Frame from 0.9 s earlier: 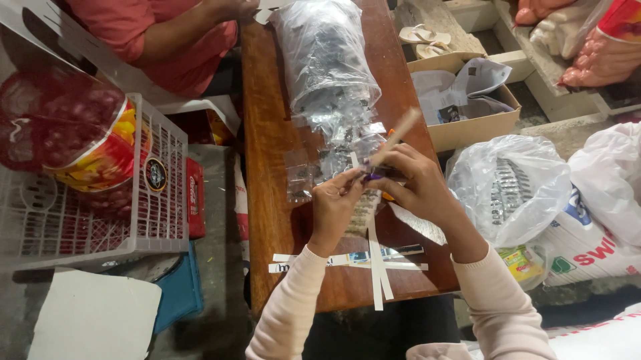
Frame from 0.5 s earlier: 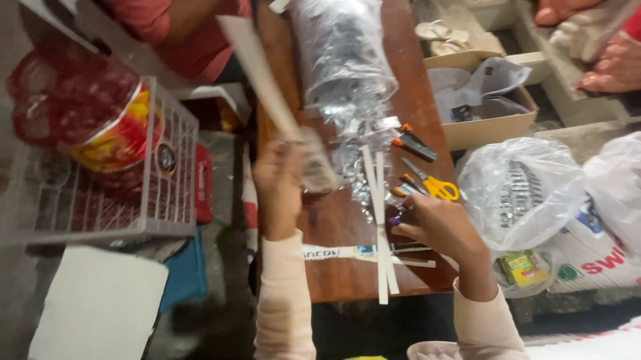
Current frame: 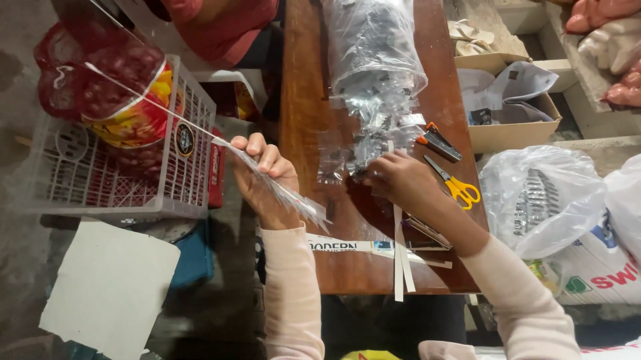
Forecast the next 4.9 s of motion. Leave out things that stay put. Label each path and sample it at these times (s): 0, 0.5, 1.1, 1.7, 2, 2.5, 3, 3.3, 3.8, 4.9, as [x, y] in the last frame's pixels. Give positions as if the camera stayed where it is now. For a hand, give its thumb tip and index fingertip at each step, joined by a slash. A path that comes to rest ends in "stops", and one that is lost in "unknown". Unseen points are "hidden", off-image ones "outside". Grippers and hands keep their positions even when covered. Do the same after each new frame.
cardboard strip with attached sachets: [235, 152] [266, 148] [294, 132] [379, 145] [391, 149] [386, 147] [391, 145] [397, 153] [398, 144] [406, 157]
small clear sachet: hidden hidden [353, 125] [420, 121] [413, 142] [419, 153] [412, 155] [420, 164] [439, 167] [415, 157]
left hand: [232, 158]/[237, 146] [258, 154]/[263, 145] [292, 136]/[298, 138] [374, 150]/[375, 151] [390, 157]/[385, 156] [382, 155]/[383, 153] [385, 156]/[383, 156] [393, 163]/[393, 165] [401, 146]/[394, 151] [413, 170]/[406, 148]
right hand: [366, 185]/[372, 172] [330, 151]/[330, 125] [356, 123]/[353, 117] [431, 127]/[438, 102] [420, 144]/[419, 132] [427, 149]/[422, 148] [421, 165]/[412, 155] [439, 182]/[418, 170] [455, 159]/[436, 159] [416, 140]/[420, 139]

